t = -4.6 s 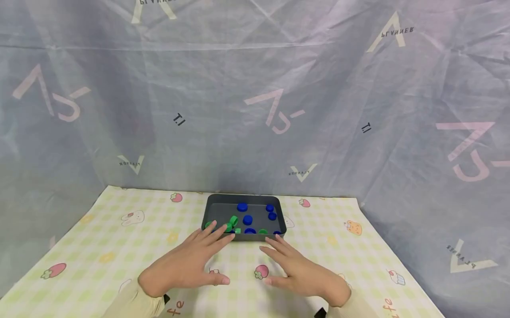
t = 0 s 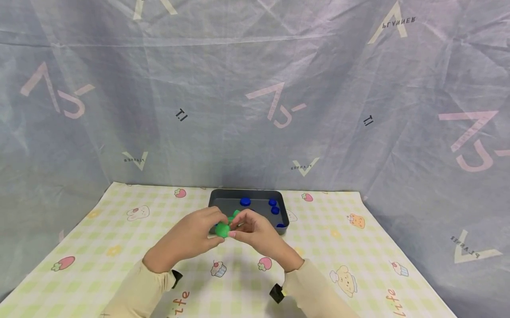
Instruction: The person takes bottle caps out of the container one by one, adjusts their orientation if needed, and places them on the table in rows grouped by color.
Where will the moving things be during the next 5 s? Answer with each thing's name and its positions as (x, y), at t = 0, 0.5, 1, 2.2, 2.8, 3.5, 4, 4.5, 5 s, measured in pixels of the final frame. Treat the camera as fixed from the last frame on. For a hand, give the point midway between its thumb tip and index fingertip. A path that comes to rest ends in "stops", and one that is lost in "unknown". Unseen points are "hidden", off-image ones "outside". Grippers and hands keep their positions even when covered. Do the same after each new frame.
green bottle cap: (222, 230) (193, 235) (190, 247) stops
blue bottle cap: (280, 225) (280, 225) (280, 225) hidden hidden hidden hidden hidden (267, 204)
left hand: (225, 233) (194, 239) (191, 250) (210, 234) (213, 239) (215, 240) (215, 237) (210, 229) (209, 227)
right hand: (231, 230) (231, 241) (229, 249) (253, 226) (273, 223) (274, 225) (270, 224) (273, 221) (267, 202)

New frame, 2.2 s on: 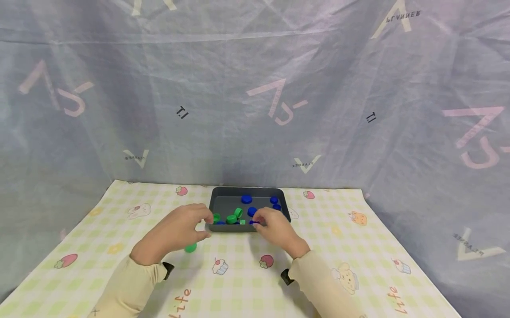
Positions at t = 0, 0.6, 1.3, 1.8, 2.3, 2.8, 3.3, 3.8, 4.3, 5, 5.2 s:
blue bottle cap: hidden hidden hidden hidden hidden (269, 203) (239, 215) (226, 227) (222, 230) (185, 259) (185, 263)
left hand: (211, 232) (215, 237) (217, 238) (216, 236) (211, 228) (211, 226) (221, 221) (225, 231) (222, 232) (183, 257) (184, 260)
right hand: (254, 224) (275, 221) (275, 223) (272, 222) (274, 220) (268, 200) (240, 215) (229, 227) (227, 229) (233, 226) (235, 224)

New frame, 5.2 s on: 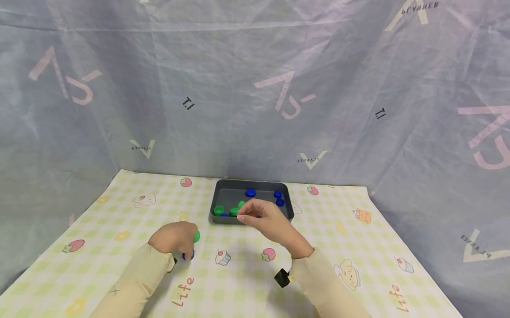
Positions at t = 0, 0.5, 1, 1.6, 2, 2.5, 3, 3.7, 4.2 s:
blue bottle cap: (280, 202) (280, 202) (280, 202) (280, 202) hidden hidden hidden (274, 202) (264, 197)
left hand: (188, 251) (189, 251) (189, 248) (211, 229) (212, 229) (212, 230) (212, 232) (213, 231) (214, 227)
right hand: (239, 218) (240, 217) (248, 212) (270, 192) (277, 204) (277, 207) (274, 207) (275, 202) (260, 198)

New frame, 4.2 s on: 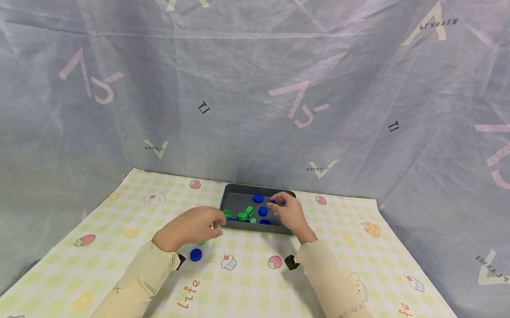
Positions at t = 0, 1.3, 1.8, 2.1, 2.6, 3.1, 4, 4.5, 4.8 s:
blue bottle cap: (274, 203) (221, 238) (214, 257) stops
left hand: (223, 231) (224, 246) (213, 264) (214, 263) (216, 263) (222, 241) (225, 240) stops
right hand: (269, 204) (236, 230) (238, 233) (237, 234) (235, 238) (234, 217) (262, 206) (259, 212) (260, 212)

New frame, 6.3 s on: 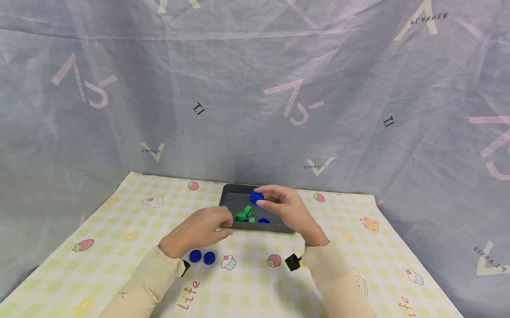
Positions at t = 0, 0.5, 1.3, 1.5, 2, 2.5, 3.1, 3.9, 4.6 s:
blue bottle cap: (257, 198) (240, 212) (230, 235) (227, 248) (224, 259) stops
left hand: (232, 232) (239, 217) (235, 238) (230, 254) (225, 266) (224, 267) (231, 251) (230, 238) (230, 240)
right hand: (257, 198) (241, 214) (248, 217) (247, 218) (246, 220) (246, 219) (239, 225) (244, 205) (243, 214)

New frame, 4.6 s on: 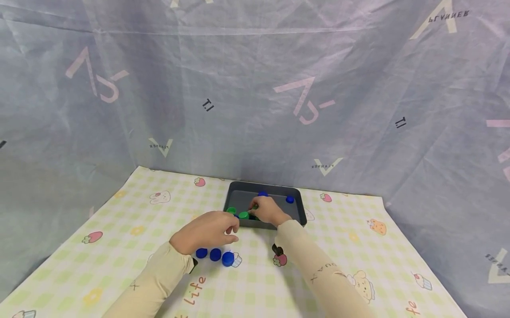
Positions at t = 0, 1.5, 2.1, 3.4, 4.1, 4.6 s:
green bottle cap: hidden (253, 202) (246, 211) (235, 220) (222, 236) (222, 237)
left hand: (237, 239) (236, 239) (233, 226) (241, 224) (225, 241) (225, 242)
right hand: (249, 212) (256, 201) (247, 209) (243, 214) stops

